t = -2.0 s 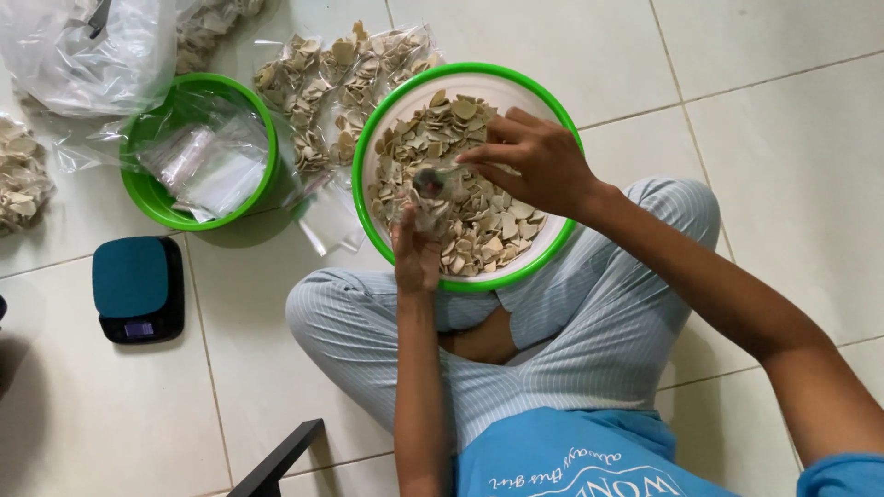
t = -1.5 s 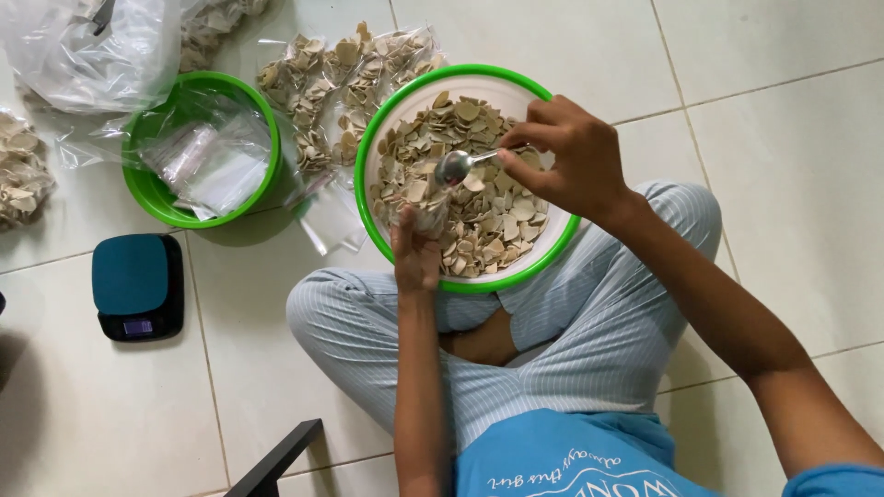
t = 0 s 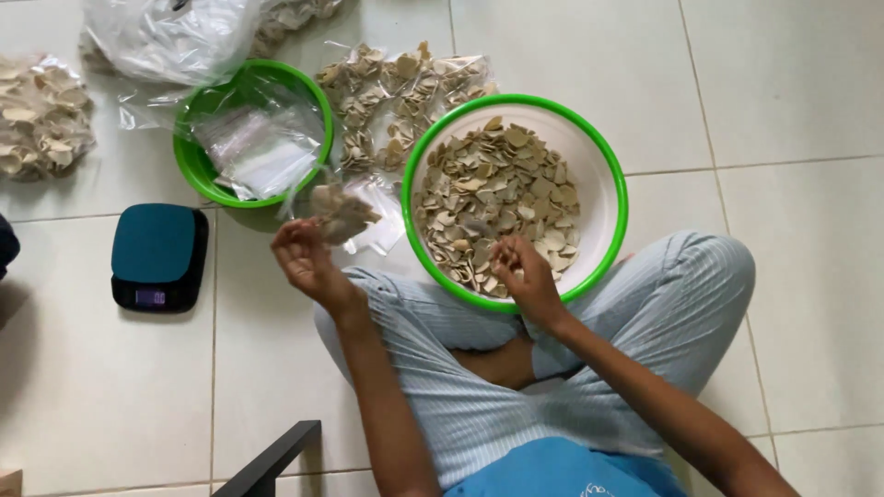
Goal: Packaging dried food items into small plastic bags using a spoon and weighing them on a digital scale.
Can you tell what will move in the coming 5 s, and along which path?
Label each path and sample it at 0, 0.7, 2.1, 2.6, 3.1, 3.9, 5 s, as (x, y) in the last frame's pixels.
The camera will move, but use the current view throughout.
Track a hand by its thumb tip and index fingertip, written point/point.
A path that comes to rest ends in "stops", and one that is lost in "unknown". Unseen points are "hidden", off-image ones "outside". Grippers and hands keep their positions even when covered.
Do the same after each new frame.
metal spoon: (489, 235) (461, 286) (469, 282) (468, 286) (483, 287) (463, 294) (456, 293)
small clear plastic bag: (340, 213) (177, 230) (143, 243) (143, 243) (143, 243) (159, 241) (446, 30)
left hand: (304, 226)/(291, 227) (141, 248)/(141, 247) unknown
right hand: (494, 264)/(497, 256) (488, 282)/(489, 290) (490, 281)/(496, 294) (487, 284)/(493, 298) (508, 280)/(507, 293) (490, 289)/(484, 297) (501, 282)/(492, 285)

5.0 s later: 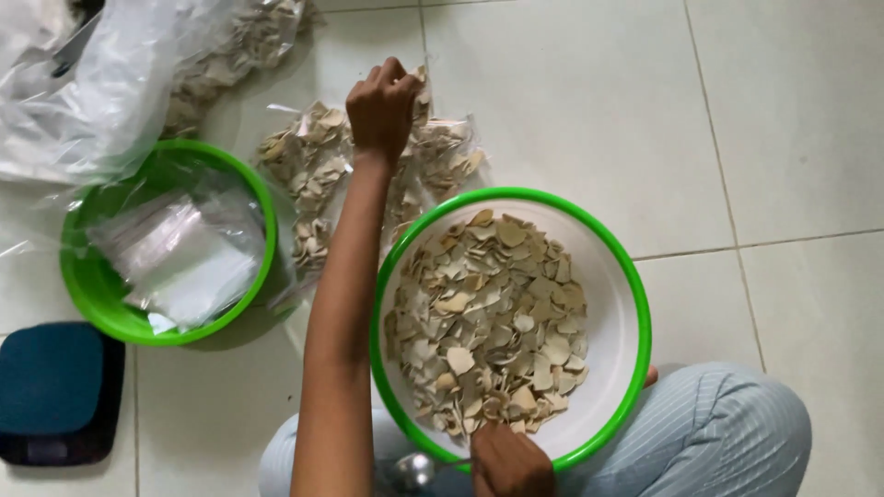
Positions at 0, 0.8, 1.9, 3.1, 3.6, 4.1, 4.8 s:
metal spoon: (437, 468) (437, 456) (560, 441) (579, 420) (610, 424) (604, 437) (573, 424)
small clear plastic bag: (414, 97) (425, 113) stops
small clear plastic bag: hidden hidden (333, 319) (547, 441) (519, 433) (530, 441) (541, 470)
left hand: (413, 68)/(412, 85) (369, 143)/(371, 150) (312, 321)/(318, 320) (554, 445)/(543, 426) (508, 402)/(498, 381) (512, 403)/(507, 369) (554, 478)/(531, 415)
right hand: (493, 449)/(483, 455) (483, 459)/(478, 453) (533, 444)/(508, 473) (580, 449)/(568, 414) (565, 478)/(543, 424) (566, 492)/(543, 420) (553, 456)/(543, 418)

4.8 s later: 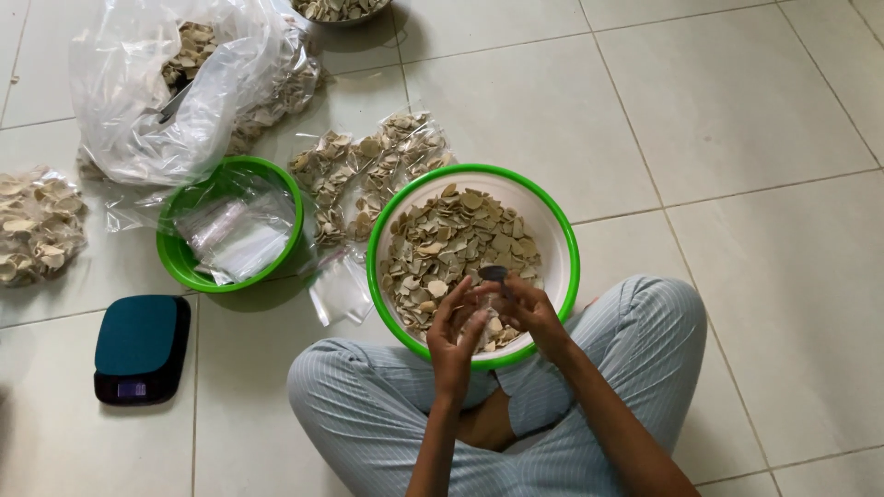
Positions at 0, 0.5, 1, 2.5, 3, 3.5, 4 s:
metal spoon: (499, 282) (519, 294) (480, 301) (483, 312) (485, 315) (498, 322) (522, 324)
small clear plastic bag: (478, 312) (478, 306) (477, 313) (482, 317) (486, 319) (493, 324) (470, 312)
left hand: (482, 307)/(467, 273) (477, 310)/(461, 279) (474, 297)/(473, 282) (482, 293)/(499, 313) (491, 304)/(503, 313) (510, 314)/(526, 305) (446, 304)/(452, 263)
right hand: (486, 302)/(480, 284) (482, 309)/(500, 294) (482, 328)/(480, 300) (491, 326)/(489, 291) (492, 333)/(501, 321) (511, 344)/(507, 346) (493, 324)/(479, 331)

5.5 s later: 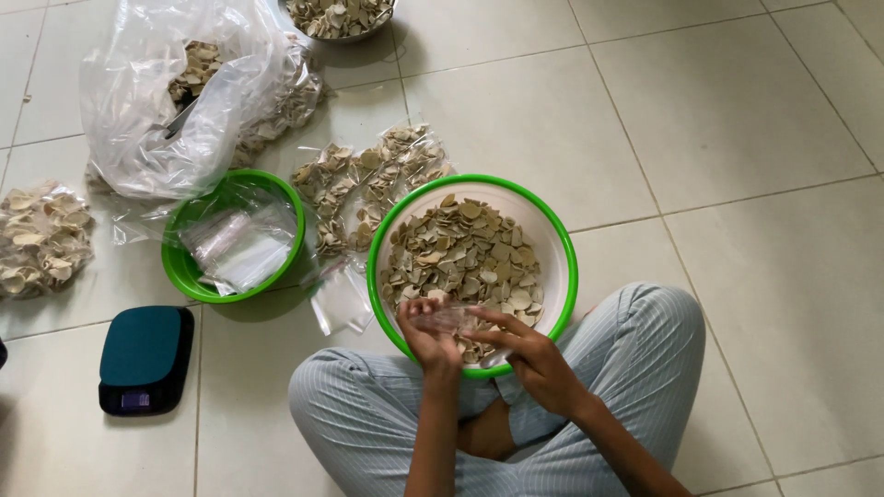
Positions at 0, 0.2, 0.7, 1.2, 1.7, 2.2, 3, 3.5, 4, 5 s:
metal spoon: (508, 345) (529, 314) (524, 281) (528, 281) (521, 286) (512, 293) (491, 280) (438, 263) (471, 284) (496, 310)
small clear plastic bag: (442, 320) (416, 319) (417, 322) (418, 325) (415, 326) (418, 324) (407, 294) (431, 295) (409, 303) (416, 300)
left hand: (404, 302)/(417, 308) (371, 310)/(391, 320) (388, 310)/(399, 317) (389, 311)/(401, 316) (386, 314)/(397, 320) (388, 313)/(400, 320) (374, 291)/(387, 302) (400, 290)/(413, 301) (377, 299)/(390, 310) (388, 296)/(398, 307)
right hand: (503, 350)/(466, 334) (517, 315)/(502, 299) (539, 293)/(524, 282) (536, 283)/(537, 283) (532, 276)/(539, 277) (511, 296)/(518, 296) (499, 282)/(504, 286) (460, 253)/(468, 253) (493, 282)/(489, 281) (503, 315)/(500, 318)

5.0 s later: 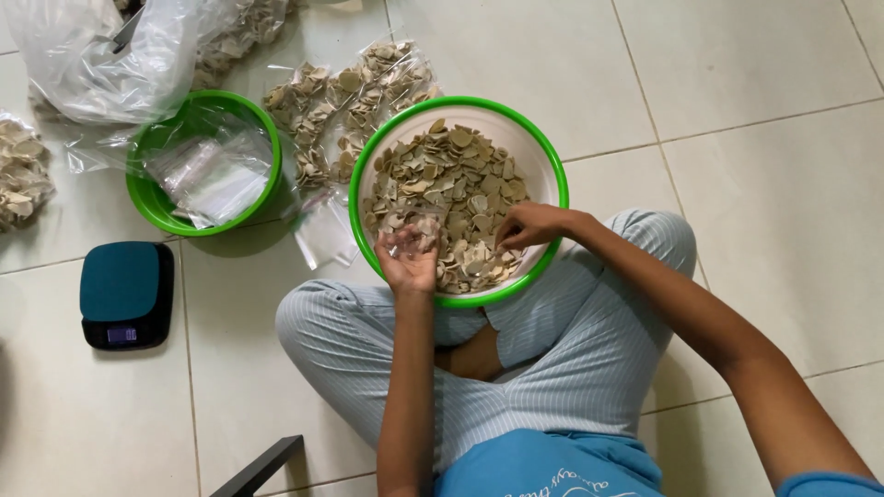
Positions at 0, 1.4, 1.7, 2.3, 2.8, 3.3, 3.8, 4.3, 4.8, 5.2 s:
metal spoon: (495, 244) (503, 245) (504, 240) (468, 186) (507, 219) (509, 249) (489, 190) (451, 171) (509, 186) (508, 237)
small clear plastic bag: (412, 236) (423, 234) (423, 236) (443, 233) (412, 234) (415, 233) (428, 229) (437, 224) (430, 228) (425, 224)
left hand: (383, 232)/(393, 243) (400, 230)/(411, 233) (400, 233)/(411, 237) (414, 226)/(430, 230) (387, 230)/(406, 231) (390, 231)/(407, 235) (401, 226)/(423, 227) (411, 226)/(434, 216) (402, 227)/(425, 223) (398, 223)/(421, 218)
right hand: (502, 250)/(499, 254) (515, 244)/(513, 245) (518, 236)/(507, 241) (485, 169)/(476, 177) (526, 216)/(525, 218) (521, 244)/(511, 250) (518, 183)/(501, 196) (486, 153)/(471, 157) (537, 185)/(531, 188) (518, 240)/(520, 237)

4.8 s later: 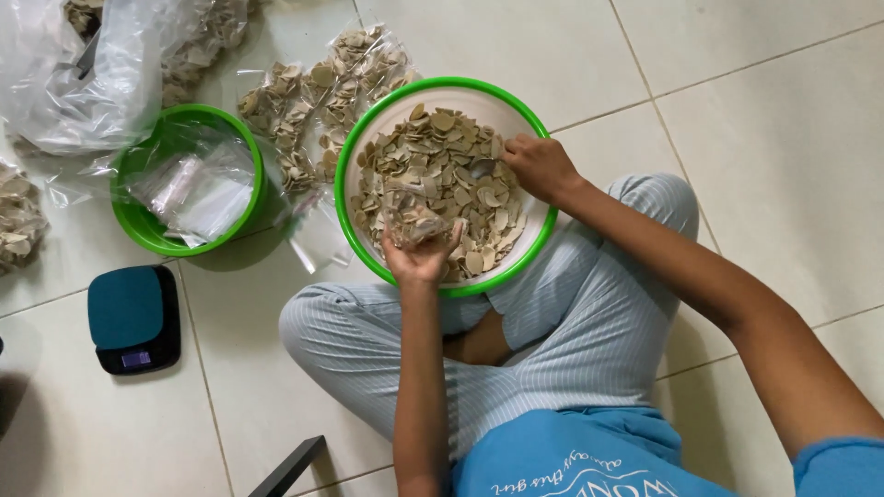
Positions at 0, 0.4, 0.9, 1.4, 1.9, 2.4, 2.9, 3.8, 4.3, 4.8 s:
metal spoon: (492, 164) (499, 217) (497, 222) (479, 162) (439, 165) (439, 142) (460, 151) (473, 151) (456, 161) (415, 245)
small clear plastic bag: (416, 220) (410, 216) (403, 219) (419, 211) (432, 207) (431, 199) (431, 192) (446, 195) (433, 203) (268, 239)
left hand: (387, 222)/(410, 214) (382, 218)/(405, 210) (378, 223)/(397, 216) (391, 218)/(420, 209) (407, 210)/(430, 204) (405, 208)/(432, 202) (433, 197)/(411, 168) (440, 194)/(435, 183) (406, 204)/(402, 195) (232, 239)/(229, 236)
right hand: (521, 160)/(516, 164) (509, 219)/(511, 216) (509, 210)/(499, 220) (494, 146)/(484, 158) (461, 163)/(459, 161) (455, 177)/(457, 145) (449, 184)/(452, 176) (463, 199)/(463, 183) (456, 179)/(454, 185) (427, 250)/(439, 256)

